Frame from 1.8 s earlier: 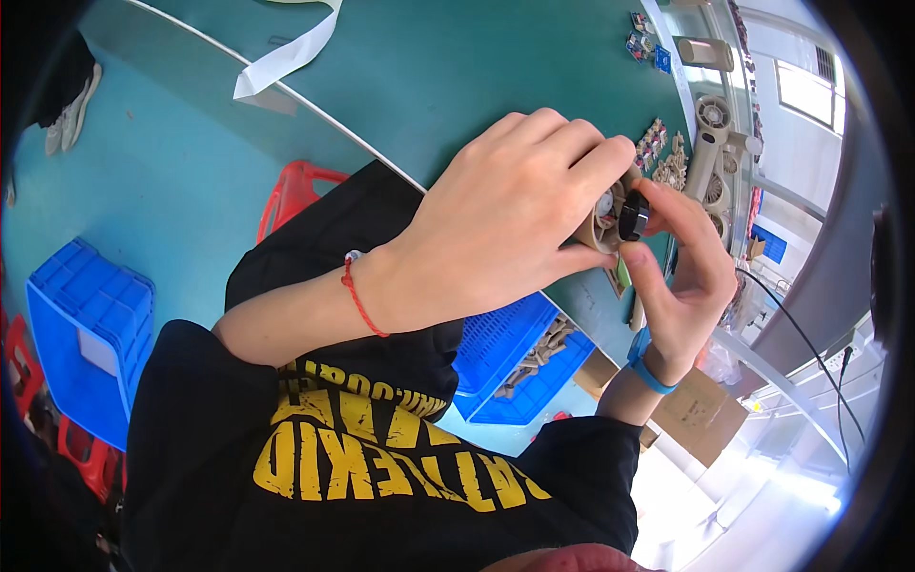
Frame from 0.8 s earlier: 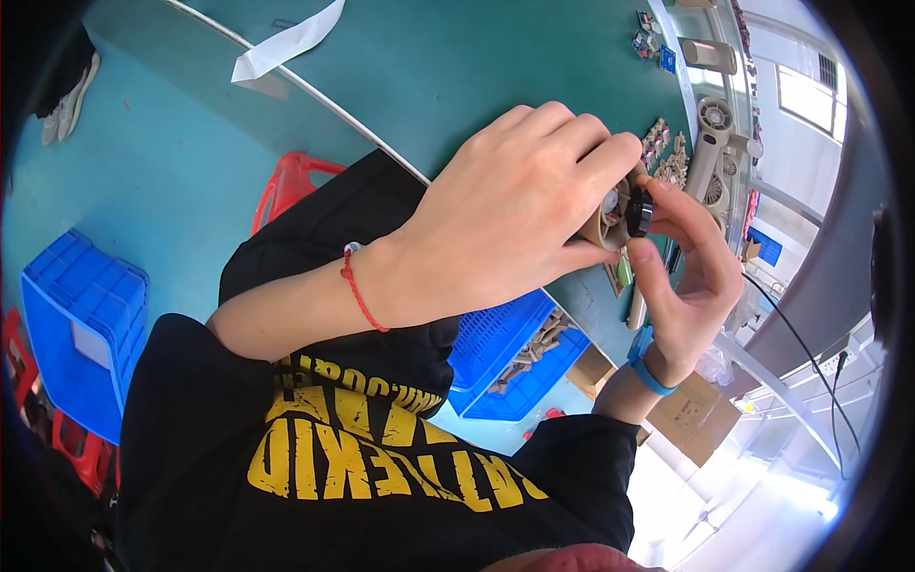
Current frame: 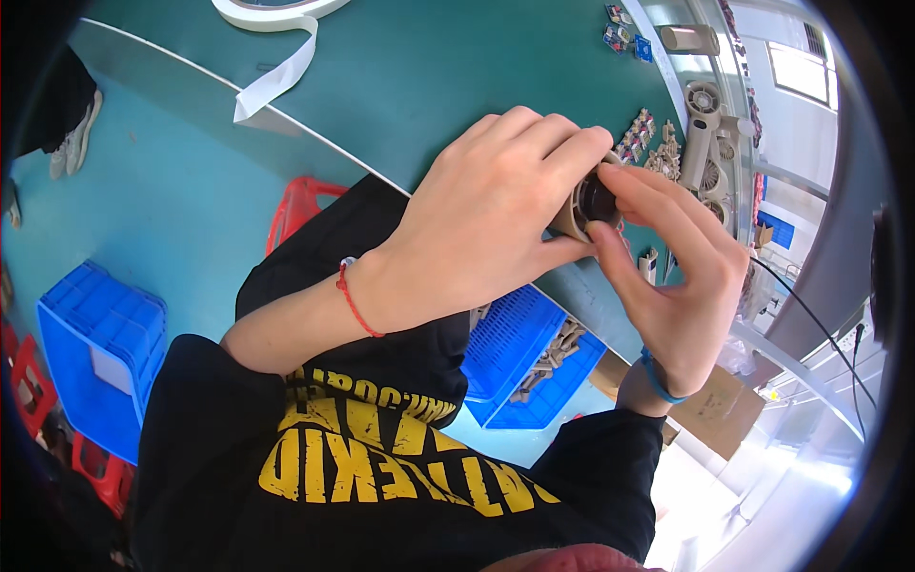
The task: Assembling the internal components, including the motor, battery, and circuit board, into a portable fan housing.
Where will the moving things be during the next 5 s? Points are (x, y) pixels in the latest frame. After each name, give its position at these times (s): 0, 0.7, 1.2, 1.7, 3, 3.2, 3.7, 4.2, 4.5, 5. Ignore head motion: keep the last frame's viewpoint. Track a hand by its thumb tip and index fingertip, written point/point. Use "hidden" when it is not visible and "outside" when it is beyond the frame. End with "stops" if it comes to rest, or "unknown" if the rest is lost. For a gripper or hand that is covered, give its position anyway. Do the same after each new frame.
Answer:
beige portable fan housing: (575, 212) (573, 208) (580, 198) (487, 391) (420, 309) (424, 313) (441, 311) (423, 328) (430, 321) (415, 319)
round black cap: (596, 199) (597, 197) (589, 188) (498, 377) (415, 335) (423, 344) (443, 336) (425, 350) (434, 345) (420, 342)
left hand: (570, 225)/(606, 148) (569, 221)/(605, 150) (570, 232)/(605, 150) (470, 404)/(532, 348) (429, 402)/(431, 255) (432, 393)/(443, 258) (459, 377)/(431, 259) (451, 373)/(414, 293) (454, 375)/(430, 281) (430, 369)/(409, 279)
right hand: (617, 231)/(622, 176) (604, 226)/(615, 179) (621, 226)/(637, 162) (481, 403)/(466, 291) (416, 354)/(419, 259) (420, 361)/(427, 262) (438, 355)/(440, 276) (414, 367)/(410, 306) (421, 358)/(421, 291) (400, 356)/(407, 292)

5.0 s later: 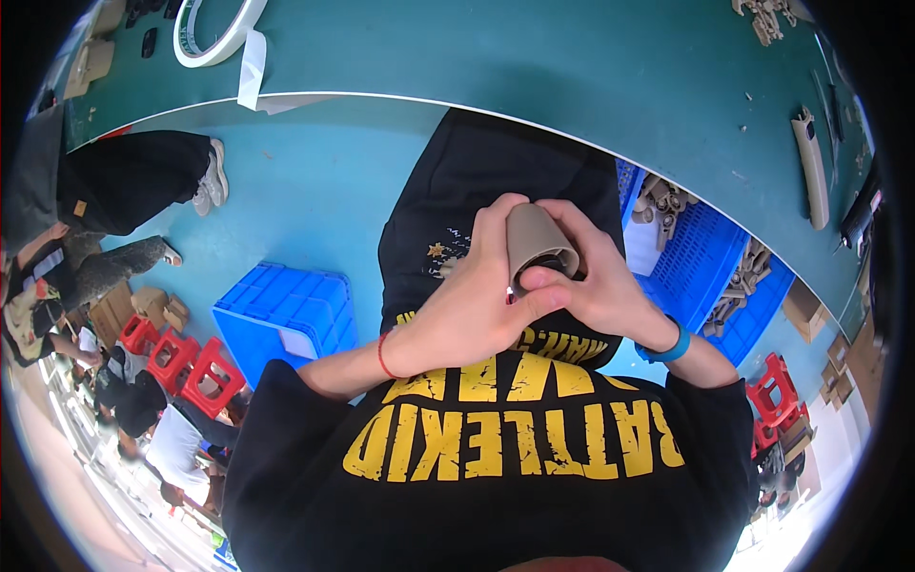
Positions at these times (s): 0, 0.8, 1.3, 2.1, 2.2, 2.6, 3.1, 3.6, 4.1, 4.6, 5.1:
beige portable fan housing: (538, 240) (538, 244) (537, 245) (535, 238) (539, 237) (531, 224) (539, 230) (411, 249) (823, 458) (800, 140) (582, 64)
round black cap: (546, 266) (544, 280) (543, 275) (535, 270) (542, 269) (536, 251) (544, 247) (391, 282) (421, 191) (456, 100) (488, 26)
left hand: (560, 296)/(523, 196) (571, 306)/(517, 193) (570, 315)/(521, 188) (567, 311)/(527, 177) (568, 307)/(528, 176) (563, 300)/(519, 161) (563, 280)/(509, 171) (315, 331)/(360, 137) (625, 297)/outside (616, 279)/outside (565, 104)/outside
right hand: (521, 284)/(529, 212) (526, 299)/(526, 199) (524, 290)/(522, 206) (533, 284)/(529, 195) (535, 282)/(533, 193) (531, 270)/(520, 182) (530, 272)/(515, 191) (596, 318)/(514, 185) (831, 421)/(818, 369) (767, 271)/(732, 283) (805, 158)/(818, 134)

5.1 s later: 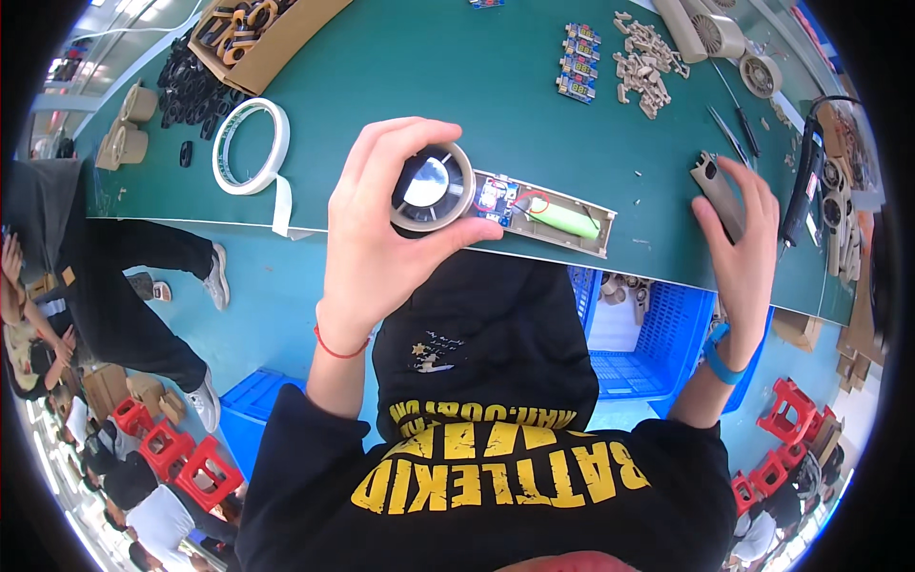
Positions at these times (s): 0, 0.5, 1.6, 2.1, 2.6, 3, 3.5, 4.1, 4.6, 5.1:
beige portable fan housing: (489, 197) (481, 196) (476, 209) (476, 215) (475, 221) (476, 225) (466, 219) (461, 219) (468, 212) (471, 211)
round black cap: (426, 183) (428, 186) (434, 177) (435, 175) (437, 171) (436, 171) (426, 163) (423, 159) (422, 154) (423, 161)
beige handle cover: (722, 197) (579, 200) (695, 173) (695, 173) (695, 173) (695, 173) (695, 173) (695, 173) (695, 173) (710, 182)
left hand: (486, 226)/(453, 134) (480, 231)/(458, 139) (468, 224)/(468, 141) (452, 225)/(478, 141) (445, 225)/(469, 133) (447, 230)/(462, 126) (468, 222)/(425, 100) (449, 219)/(408, 93) (434, 224)/(404, 100) (447, 229)/(407, 108)
right hand: (711, 192)/(721, 164) (577, 230)/(577, 162) (504, 195)/(492, 182) (492, 207)/(501, 194) (489, 214)/(493, 192) (488, 210)/(490, 198) (478, 199)/(494, 193) (454, 189)/(488, 207) (721, 244)/(718, 216) (720, 197)/(716, 160)

